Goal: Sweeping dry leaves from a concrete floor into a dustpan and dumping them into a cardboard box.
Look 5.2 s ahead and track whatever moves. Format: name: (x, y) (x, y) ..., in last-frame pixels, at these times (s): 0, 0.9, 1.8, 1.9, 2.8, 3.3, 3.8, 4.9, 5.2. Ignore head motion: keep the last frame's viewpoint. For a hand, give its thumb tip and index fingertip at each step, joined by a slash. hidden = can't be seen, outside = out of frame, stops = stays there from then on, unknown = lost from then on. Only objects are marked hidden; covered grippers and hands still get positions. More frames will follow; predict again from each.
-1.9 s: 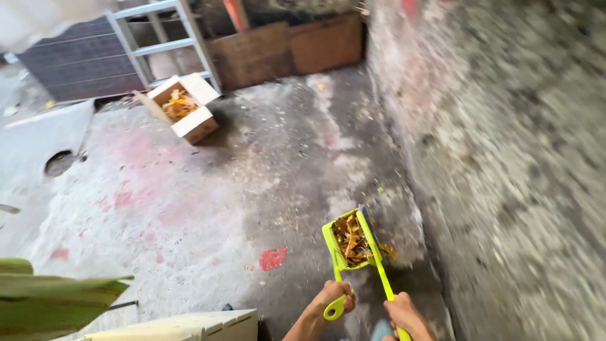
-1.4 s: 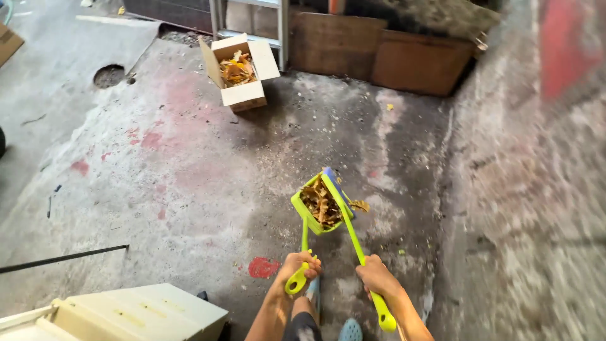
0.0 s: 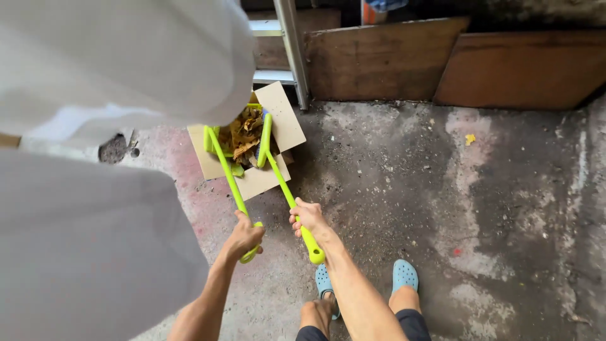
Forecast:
green long-handled dustpan: (225, 144) (232, 159) (365, 144) (406, 142) (381, 139) (396, 109) (404, 96) (438, 23) (433, 19)
green broom with blue bristles: (276, 169) (295, 170) (402, 188) (429, 192) (437, 189) (474, 188) (464, 197) (490, 149) (480, 134)
open cardboard box: (251, 147) (251, 147) (355, 150) (384, 149) (398, 147) stops
bunch of dry leaves: (242, 134) (255, 147) (348, 156) (373, 156) (392, 143) (398, 144) stops
left hand: (257, 228)/(226, 219) (245, 218)/(238, 215) (340, 250)/(334, 241) (367, 253)/(359, 241) (355, 250)/(344, 239) (378, 297)/(354, 255) (356, 309)/(350, 266) (410, 271)/(384, 216) (410, 216)/(381, 165)
right hand: (290, 203)/(289, 209) (322, 223)/(319, 209) (496, 307)/(476, 269) (519, 324)/(505, 287) outside/(501, 328) outside/(517, 315) (492, 327)/(494, 295) (481, 273)/(501, 238) (504, 267)/(518, 233)

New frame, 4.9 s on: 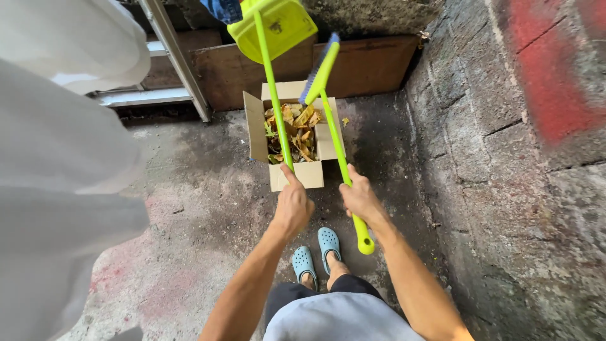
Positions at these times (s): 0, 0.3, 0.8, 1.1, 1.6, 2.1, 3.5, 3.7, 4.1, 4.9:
green long-handled dustpan: (272, 33) (268, 31) (288, 63) (323, 42) hidden hidden (362, 179) (388, 168) (402, 122) (289, 85)
green broom with blue bristles: (328, 109) (326, 104) (339, 138) (364, 135) (412, 118) (394, 124) (403, 200) (426, 172) (458, 134) (357, 133)
left hand: (305, 203)/(279, 169) (293, 163)/(267, 134) (289, 182)/(271, 152) (310, 182)/(287, 150) unknown
right hand: (343, 186)/(351, 164) (359, 183)/(364, 162) (366, 195)/(369, 180) (392, 201)/(394, 184) (430, 147)/(427, 144) (420, 147)/(417, 146) (476, 261)/(467, 244) unknown

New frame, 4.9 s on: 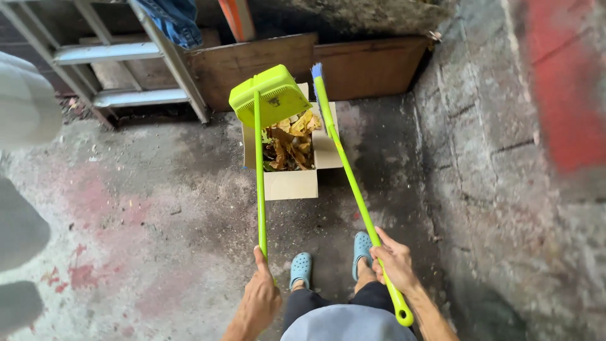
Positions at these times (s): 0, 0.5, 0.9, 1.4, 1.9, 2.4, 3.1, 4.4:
green long-handled dustpan: (267, 101) (248, 88) (235, 89) (269, 80) (369, 253) outside outside outside
green broom with blue bristles: (341, 153) (321, 146) (291, 170) (334, 175) (429, 340) outside outside outside
left hand: (270, 287)/(250, 251) (228, 303)/(215, 261) (221, 307)/(207, 265) (226, 308)/(215, 264) unknown
right hand: (375, 251)/(376, 228) (326, 204)/(324, 206) (312, 230)/(316, 208) (353, 294)/(358, 272) outside outside outside outside

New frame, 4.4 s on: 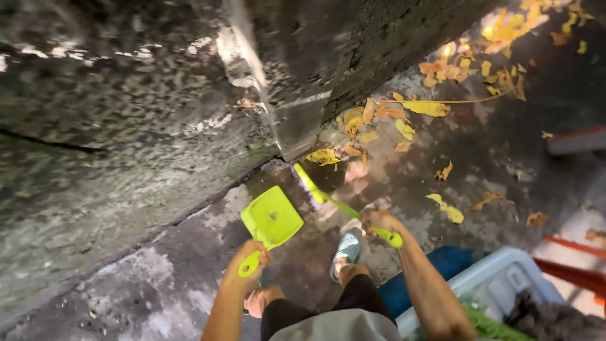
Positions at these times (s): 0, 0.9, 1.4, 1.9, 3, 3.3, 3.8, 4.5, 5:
green long-handled dustpan: (271, 220) (288, 196) (288, 196) (318, 184) (398, 148) (379, 160) (366, 170) (408, 128) (440, 114)
green broom with blue bristles: (328, 198) (346, 184) (337, 179) (410, 132) (409, 134) (426, 116) (394, 132) (430, 110) (512, 135)
right hand: (365, 218)/(364, 221) (363, 203)/(365, 210) (383, 204)/(379, 207) (432, 156)/(434, 160) (450, 151)/(442, 151) (469, 134)/(461, 135) (436, 139)/(435, 140) (459, 138)/(459, 138) (536, 192)/(529, 185)

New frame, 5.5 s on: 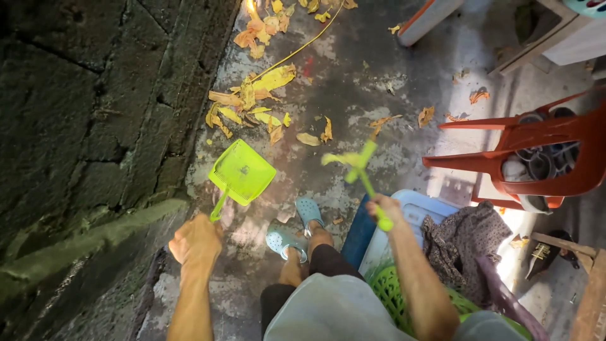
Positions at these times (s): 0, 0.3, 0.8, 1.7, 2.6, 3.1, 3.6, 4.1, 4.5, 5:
green long-handled dustpan: (241, 174) (240, 171) (227, 179) (243, 180) (389, 78) (476, 16) outside outside outside outside
green broom with blue bristles: (364, 175) (333, 143) (333, 249) (323, 221) (511, 91) (521, 88) (526, 62) (539, 32) (511, 41) (537, 34)
long yellow leaf: (339, 158) (286, 140) stops
left hand: (217, 226)/(209, 229) (210, 227)/(199, 229) (194, 231)/(190, 229) (201, 223)/(194, 224) unknown
right hand: (375, 197)/(374, 199) (362, 197)/(358, 201) (333, 268)/(332, 272) (314, 245)/(312, 247) (500, 121)/(497, 125) (524, 109)/(520, 113) (532, 103)/(525, 104) (528, 58)/(528, 63) (514, 78)/(510, 89) (540, 72)/(530, 83)

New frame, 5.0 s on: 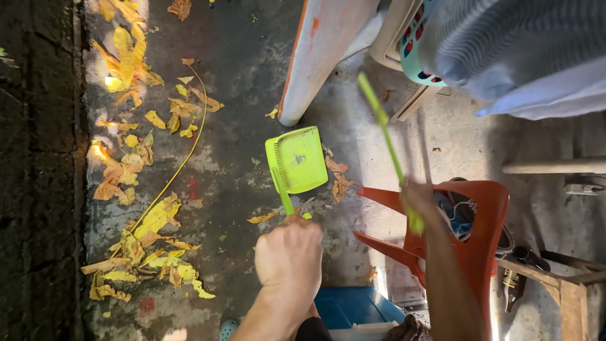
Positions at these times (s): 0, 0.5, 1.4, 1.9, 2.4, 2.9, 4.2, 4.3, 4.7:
green long-handled dustpan: (295, 162) (298, 165) (247, 234) (211, 286) (191, 306) (190, 307) (179, 323) (183, 322) (175, 333)
green broom with blue bristles: (386, 135) (378, 123) (335, 192) (358, 235) (315, 245) (297, 248) (363, 255) (351, 259) (302, 256)
small cluster of brown leaves: (338, 179) (338, 179) (326, 208) outside stops
left hand: (300, 238)/(294, 223) (303, 243)/(294, 219) (261, 294)/(266, 295) outside outside outside outside outside outside
right hand: (403, 182)/(399, 191) (383, 161)/(380, 173) (339, 219)/(339, 217) (370, 280)/(369, 274) (355, 317)/(353, 293) (345, 316)/(343, 295) (378, 306)/(377, 298) (362, 294)/(361, 297) (347, 321)/(344, 302)

